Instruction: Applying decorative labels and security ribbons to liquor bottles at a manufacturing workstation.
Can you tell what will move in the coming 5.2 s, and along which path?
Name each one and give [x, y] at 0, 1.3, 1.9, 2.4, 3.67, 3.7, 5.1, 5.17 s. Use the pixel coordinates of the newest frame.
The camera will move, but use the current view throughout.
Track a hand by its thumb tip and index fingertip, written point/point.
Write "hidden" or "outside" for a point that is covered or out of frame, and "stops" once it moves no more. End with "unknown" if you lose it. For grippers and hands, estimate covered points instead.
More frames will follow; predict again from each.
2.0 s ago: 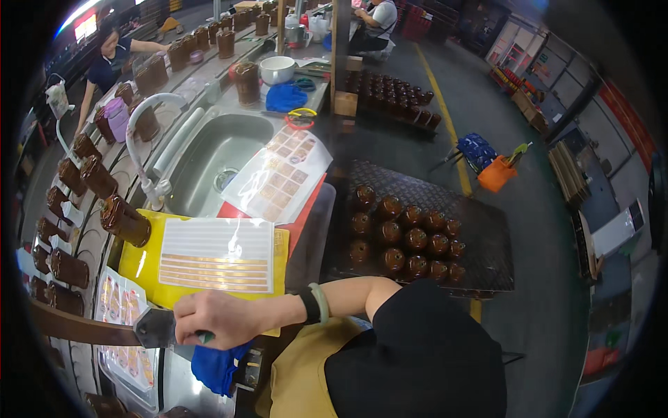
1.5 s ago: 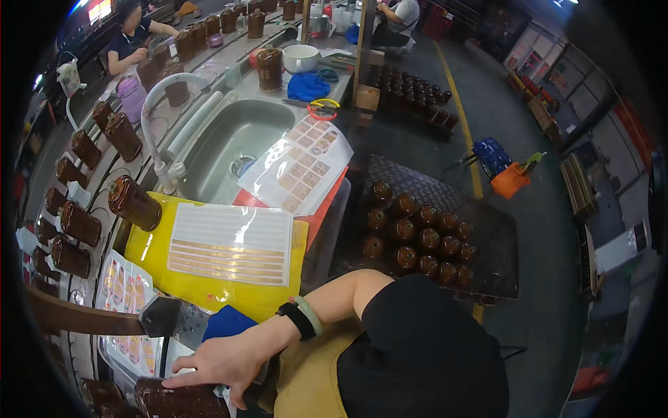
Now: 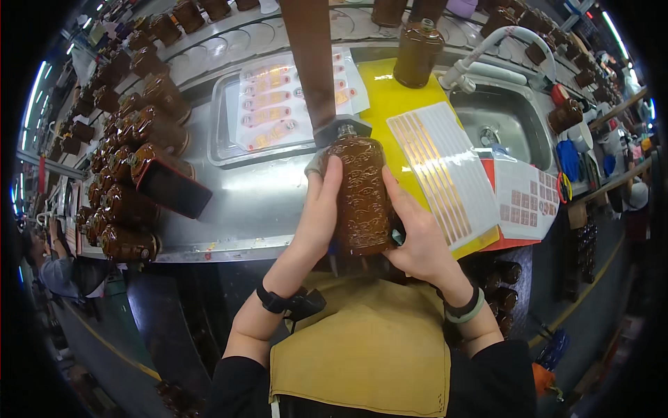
black and green squeegee: [398, 232] [393, 230] [413, 224] hidden [408, 146] [408, 145] [391, 148] [393, 148]
gold-lettered decal label: hidden hidden [364, 168] [483, 126] [358, 181] stops
left hand: [339, 162]/[344, 155] [297, 156]/[296, 135] [348, 195]/[360, 179] [372, 245]/[367, 191] [364, 209]/[325, 163] stops
right hand: [371, 244]/[384, 172] [383, 242]/[391, 184] [398, 190]/[378, 197] [482, 124]/[474, 119] [375, 148]/[372, 125] [372, 148]/[370, 127] [350, 152]/[363, 139] [352, 153]/[363, 138]

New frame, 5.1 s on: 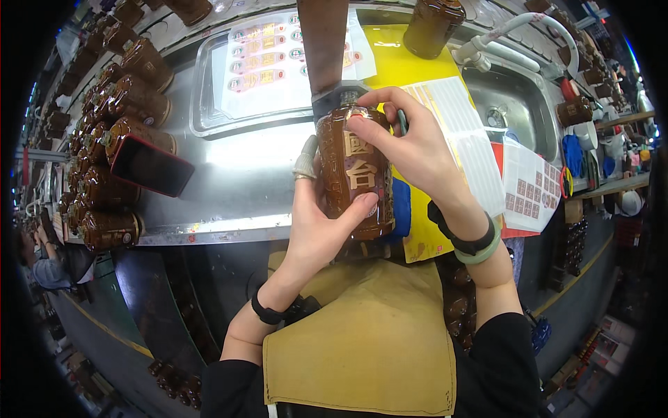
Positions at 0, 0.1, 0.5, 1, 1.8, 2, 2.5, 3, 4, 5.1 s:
black and green squeegee: [402, 122] [403, 122] [414, 170] [411, 173] [419, 171] [411, 174] [433, 167] [461, 159] [423, 179] [411, 101]
gold-lettered decal label: [360, 162] [361, 162] [359, 163] [358, 164] [358, 163] [357, 162] [357, 163] [354, 158] [347, 157] [358, 164]
left hand: [373, 194]/[325, 140] [370, 191]/[323, 138] [349, 170]/[321, 131] [363, 184]/[321, 131] [354, 174]/[318, 130] [354, 174]/[319, 129] [314, 153]/[325, 133] [374, 178]/[319, 125] [374, 179]/[330, 137] [329, 135]/[324, 111]
right hand: [354, 124]/[368, 109] [356, 125]/[368, 108] [369, 169]/[387, 125] [362, 174]/[388, 126] [378, 164]/[388, 125] [367, 169]/[384, 129] [396, 156]/[390, 136] [464, 156]/[477, 133] [426, 175]/[435, 154] [401, 89]/[397, 76]

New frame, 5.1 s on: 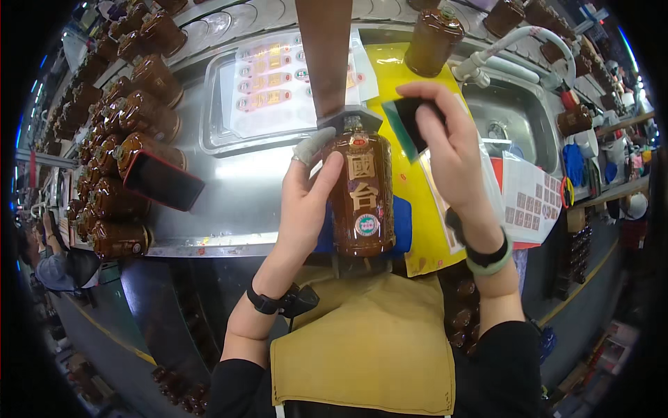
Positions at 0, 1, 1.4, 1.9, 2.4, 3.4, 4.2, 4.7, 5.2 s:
black and green squeegee: [411, 125] [394, 156] [393, 166] [399, 141] [404, 161] [408, 175] [416, 163] stops
left hand: [335, 157]/[330, 133] [325, 149]/[334, 131] [332, 154]/[333, 127] [351, 163]/[337, 130] [347, 160]/[340, 129] [347, 169]/[336, 145] [332, 159]/[311, 127] [352, 160]/[333, 131] [350, 158]/[332, 129]
right hand: [401, 114]/[398, 101] [367, 160]/[369, 142] [371, 164]/[370, 149] [374, 138]/[375, 123] [368, 161]/[379, 134] [372, 173]/[386, 169] [383, 156]/[387, 143] [371, 159]/[384, 140] [370, 166]/[385, 139]

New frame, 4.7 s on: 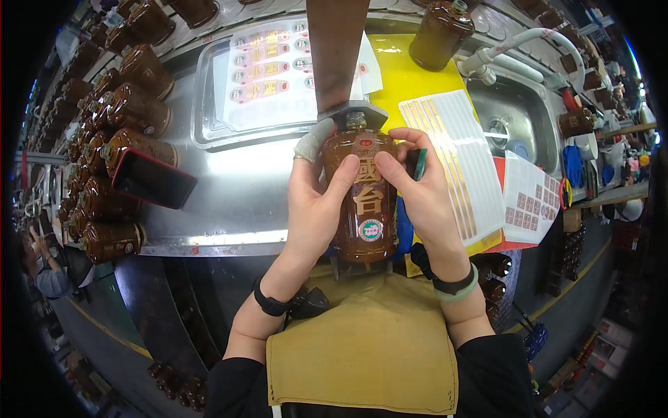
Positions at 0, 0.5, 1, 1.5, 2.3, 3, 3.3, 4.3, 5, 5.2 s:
black and green squeegee: [416, 163] [416, 165] [417, 161] [417, 152] [409, 146] [410, 170] [407, 163] [416, 189] [432, 196] [432, 185]
left hand: [354, 159]/[333, 127] [352, 157]/[333, 125] [348, 155]/[333, 127] [352, 150]/[333, 123] [351, 138]/[335, 116] [358, 162]/[361, 136] [352, 178]/[349, 136] [355, 186]/[351, 135] [361, 193]/[362, 149] [356, 172]/[363, 136]
right hand: [374, 159]/[387, 138] [372, 166]/[389, 137] [373, 162]/[386, 136] [374, 148]/[385, 135] [371, 136]/[381, 134] [368, 168]/[381, 133] [370, 156]/[378, 132] [420, 148]/[390, 141] [457, 156]/[413, 146] [442, 164]/[410, 145]

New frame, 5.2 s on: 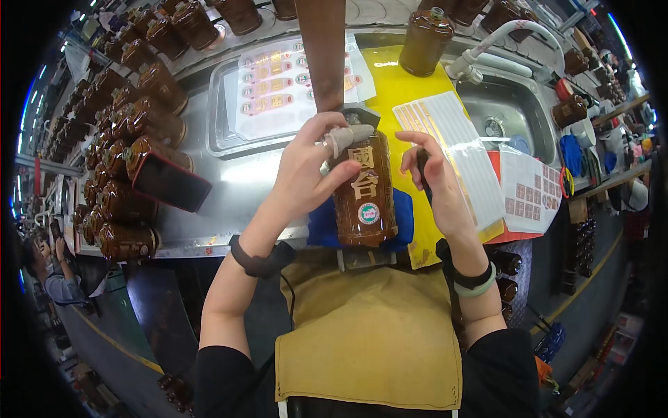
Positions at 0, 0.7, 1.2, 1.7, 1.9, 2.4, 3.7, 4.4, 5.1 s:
black and green squeegee: [424, 172] [343, 125] [359, 161] [437, 154] [437, 157] [357, 192] [428, 163] [344, 134] [394, 115]
left hand: [355, 167]/[360, 135] [271, 153]/[296, 130] [266, 169]/[296, 144] [383, 234]/[369, 175] [372, 223]/[363, 181] [315, 199]/[326, 185] [373, 248]/[373, 197] [280, 218]/[270, 141] [364, 240]/[352, 175]
right hand: [428, 150]/[402, 140] [367, 129]/[348, 118] [374, 184]/[365, 190] [444, 152]/[459, 130] [447, 151]/[456, 132] [371, 218]/[359, 218] [434, 157]/[441, 139] [351, 143]/[350, 133] [389, 117]/[392, 97]

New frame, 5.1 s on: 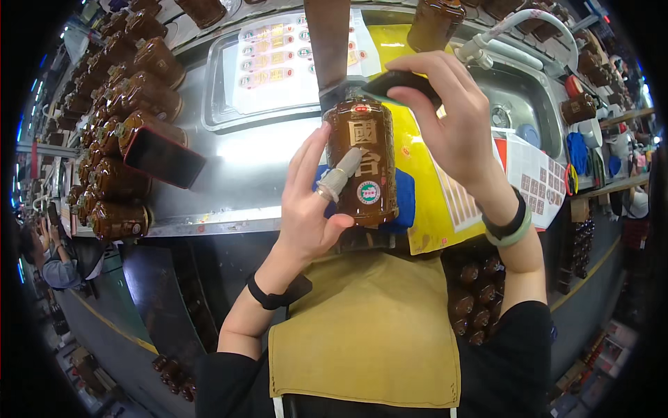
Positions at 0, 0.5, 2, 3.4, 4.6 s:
black and green squeegee: [400, 89] [425, 87] [345, 81] [440, 208] [492, 153]
left hand: [362, 222]/[352, 151] [379, 192]/[368, 132] [282, 151]/[309, 126] [370, 242]/[368, 174] [335, 181]/[327, 115]
right hand: [394, 91]/[398, 69] [426, 84]/[433, 63] [352, 82]/[344, 71] [443, 212]/[454, 198] [471, 145]/[476, 148]

